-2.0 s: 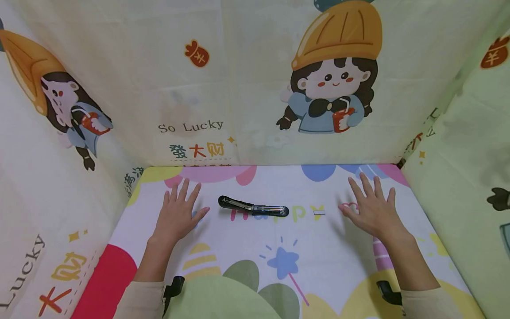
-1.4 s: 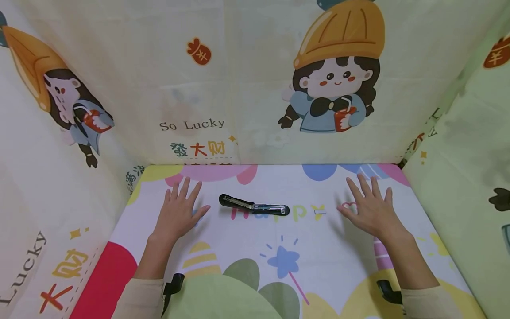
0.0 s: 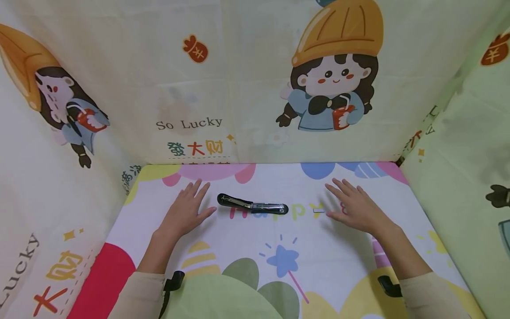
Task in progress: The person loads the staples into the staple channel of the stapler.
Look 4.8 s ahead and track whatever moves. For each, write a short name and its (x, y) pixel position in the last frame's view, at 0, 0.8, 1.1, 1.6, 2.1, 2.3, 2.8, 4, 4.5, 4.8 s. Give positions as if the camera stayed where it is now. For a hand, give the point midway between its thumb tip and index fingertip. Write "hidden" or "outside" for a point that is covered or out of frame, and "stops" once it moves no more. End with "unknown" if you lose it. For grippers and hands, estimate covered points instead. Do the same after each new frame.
silver strip of staples: (319, 210) (319, 210) (319, 210) (319, 210) (319, 210) (319, 210) (318, 210) (309, 205) (290, 200) (281, 200)
left hand: (209, 198) (219, 200) (224, 201) stops
right hand: (328, 202) (321, 206) (320, 210) (318, 210) (318, 211) (319, 211) (319, 213) (309, 206) (288, 202) (280, 202)

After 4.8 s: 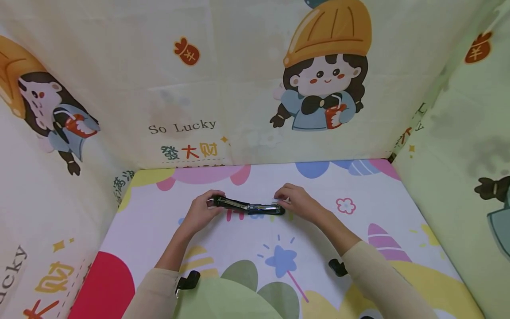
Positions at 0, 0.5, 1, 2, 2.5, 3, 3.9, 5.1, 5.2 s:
silver strip of staples: (277, 200) (265, 203) (260, 206) (259, 206) (259, 206) (259, 206) (260, 207) hidden hidden
right hand: (276, 203) (263, 205) (258, 209) (258, 210) (257, 210) (257, 210) (258, 212) (272, 212) (272, 212)

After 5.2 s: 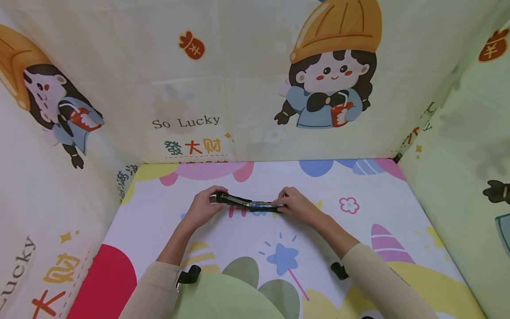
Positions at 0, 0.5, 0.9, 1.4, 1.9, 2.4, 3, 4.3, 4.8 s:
black stapler: (252, 205) (252, 205) (252, 205) (252, 205) (253, 205) (256, 204) (261, 203) (268, 202) (270, 203)
left hand: (224, 200) (225, 200) (225, 200) (226, 199) (227, 198) (236, 194) (248, 194) (271, 198) (277, 201)
right hand: (275, 210) (279, 208) (285, 207) stops

